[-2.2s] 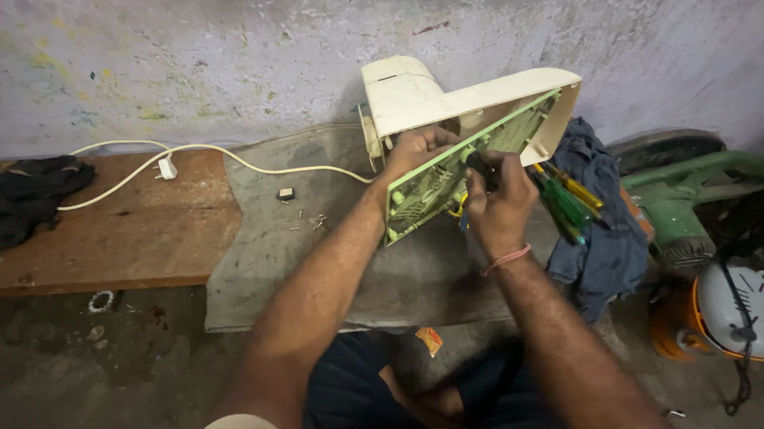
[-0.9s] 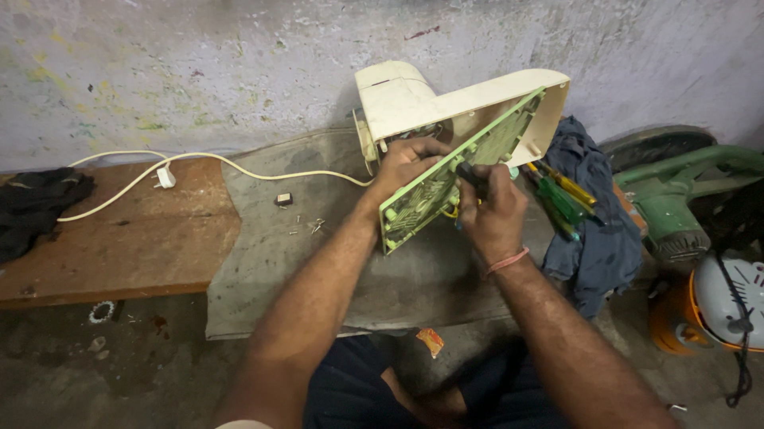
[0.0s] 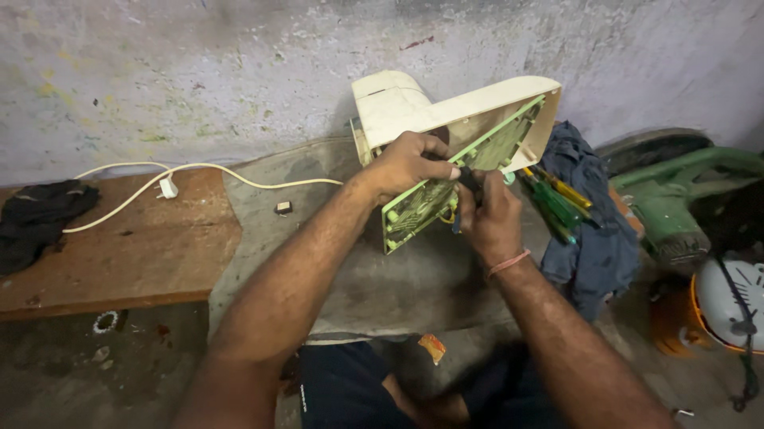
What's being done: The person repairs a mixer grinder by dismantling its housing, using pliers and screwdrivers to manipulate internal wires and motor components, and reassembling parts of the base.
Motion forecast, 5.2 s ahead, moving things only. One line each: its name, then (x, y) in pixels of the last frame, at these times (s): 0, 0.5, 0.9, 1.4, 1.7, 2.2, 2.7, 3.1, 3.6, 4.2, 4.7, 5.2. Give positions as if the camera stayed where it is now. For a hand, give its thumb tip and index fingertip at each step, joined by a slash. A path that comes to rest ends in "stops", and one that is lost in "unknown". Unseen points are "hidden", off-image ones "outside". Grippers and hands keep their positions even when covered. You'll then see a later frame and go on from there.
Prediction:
left hand: (454, 173)/(453, 162) (448, 167)/(448, 158) (449, 165)/(447, 159) (447, 164)/(446, 162) (447, 154)/(447, 167) (452, 167)/(455, 165) stops
right hand: (458, 185)/(477, 177) (456, 177)/(471, 175) (452, 181)/(468, 182) (458, 175)/(472, 177) (471, 163)/(466, 174) (476, 173)/(472, 183) (461, 188)/(468, 183) (463, 187)/(479, 184) (459, 191)/(470, 184) (472, 174)/(474, 182) (485, 167)/(467, 195) (460, 185)/(472, 181)

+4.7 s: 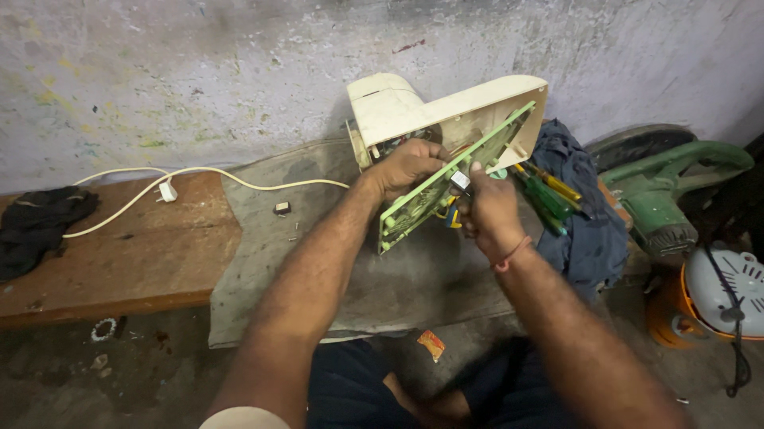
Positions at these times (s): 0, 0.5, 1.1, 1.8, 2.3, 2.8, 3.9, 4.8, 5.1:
right hand: (476, 166)/(460, 193) (452, 182)/(464, 178) (472, 171)/(463, 183) (459, 184)/(461, 193) (457, 194)/(473, 193) (467, 183)/(473, 183) (481, 179)/(464, 199) (483, 181)/(466, 207) (473, 181)/(474, 189)

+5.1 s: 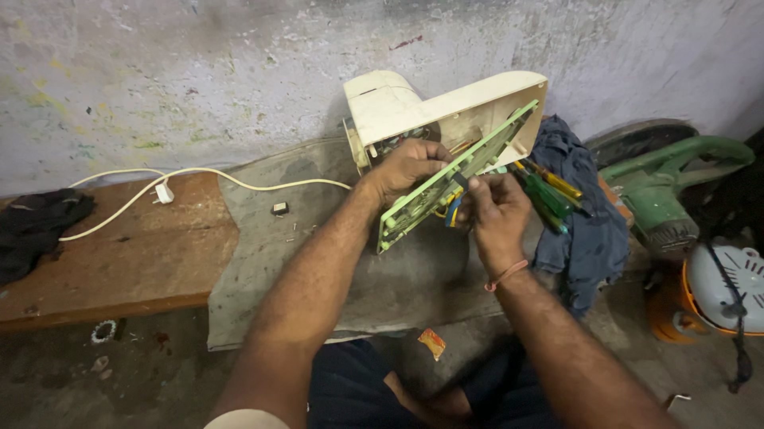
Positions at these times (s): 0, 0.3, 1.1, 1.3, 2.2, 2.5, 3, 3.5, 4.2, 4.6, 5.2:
green plastic base plate: (449, 178) (447, 178) (449, 178) (451, 176) (452, 181) (462, 183) (484, 198) (622, 209) (427, 170) (438, 182) (427, 190)
screwdriver with black block on shaft: (464, 182) (462, 184) (465, 185) (467, 186) (465, 190) (475, 193) hidden hidden (487, 189) hidden hidden
blue-handled pliers: (455, 207) (455, 207) (455, 207) (455, 207) (455, 207) (455, 207) (455, 207) (455, 207) (455, 207) (455, 207) (513, 212)
left hand: (446, 166)/(452, 165) (445, 167)/(452, 165) (448, 168)/(454, 167) (448, 168)/(454, 169) (452, 175)/(455, 176) (454, 180)/(457, 177) (484, 176)/(492, 173) (532, 199)/(555, 148) (401, 170)/(405, 138) (430, 182)/(430, 167) (425, 181)/(415, 147)
right hand: (473, 178)/(474, 186) (467, 185)/(472, 190) (464, 186)/(476, 194) (482, 177)/(466, 201) (470, 181)/(466, 190) (463, 199)/(481, 179) (524, 179)/(503, 187) (585, 141)/(574, 141) (485, 202)/(495, 192) (479, 211)/(491, 194) (521, 213)/(530, 218)

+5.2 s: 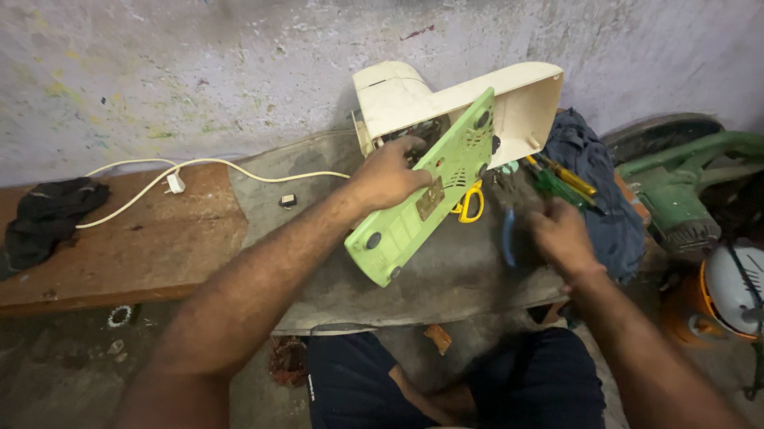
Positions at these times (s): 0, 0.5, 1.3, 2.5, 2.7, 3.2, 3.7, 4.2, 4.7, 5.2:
blue-handled pliers: (513, 217) (526, 220) (505, 177) (495, 180) (492, 183) (501, 184) (518, 181) (528, 183) (529, 187) (533, 189)
left hand: (430, 178)/(421, 143) (423, 183)/(425, 144) (423, 181)/(424, 144) (424, 182)/(429, 145) (426, 150)/(431, 149) (427, 147)/(431, 159) (432, 140)/(435, 156) (427, 163)/(439, 153) (434, 150)/(442, 155) (434, 159)/(446, 148)
right hand: (531, 212)/(540, 217) (520, 232)/(520, 233) (509, 207)/(513, 182) (502, 206)/(510, 180) (504, 211)/(508, 187) (501, 216)/(504, 197) (504, 219)/(507, 199) (505, 219)/(508, 193) (504, 221)/(507, 197) (505, 222)/(510, 204)

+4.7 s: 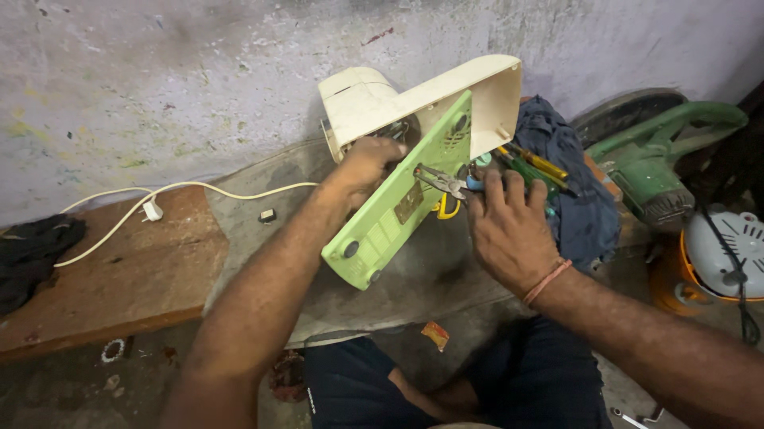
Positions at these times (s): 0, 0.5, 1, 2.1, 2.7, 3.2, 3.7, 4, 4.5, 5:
left hand: (406, 151)/(414, 155) (405, 160)/(416, 148) (397, 172)/(413, 156) (406, 168)/(412, 157) (395, 157)/(406, 157) (407, 167)/(415, 160) (407, 142)/(399, 173) (412, 153)/(407, 168) (411, 166)/(416, 164) (408, 180)/(423, 157)
right hand: (478, 215)/(479, 190) (479, 216)/(483, 197) (481, 219)/(482, 197) (483, 223)/(487, 205) (487, 223)/(489, 205) (487, 228)/(487, 210) (488, 226)/(488, 209) (487, 229)/(489, 209) stops

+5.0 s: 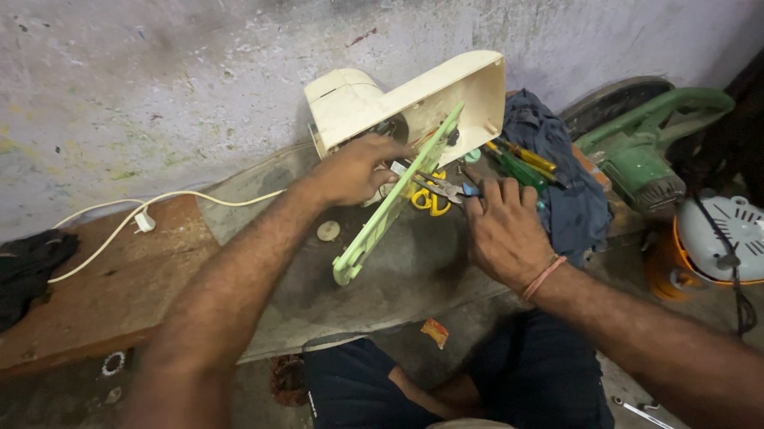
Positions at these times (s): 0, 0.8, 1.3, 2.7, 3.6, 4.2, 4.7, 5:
green plastic base plate: (400, 194) (401, 193) (401, 194) (394, 199) (393, 198) (247, 193) (219, 206) (221, 210)
blue-handled pliers: (456, 192) (457, 192) (458, 192) (452, 195) (450, 194) (488, 180) (485, 173) (485, 174)
left hand: (395, 179)/(409, 155) (394, 179)/(405, 162) (393, 177)/(406, 160) (397, 180)/(393, 166) (398, 178)/(393, 164) (207, 163)/(195, 150) (215, 197)/(215, 189) (217, 191)/(220, 183)
right hand: (479, 229)/(477, 201) (480, 226)/(479, 204) (471, 224)/(478, 208) (472, 226)/(475, 209) (470, 225)/(472, 209) (487, 212)/(500, 199) (478, 205)/(492, 193) (472, 205)/(491, 186)

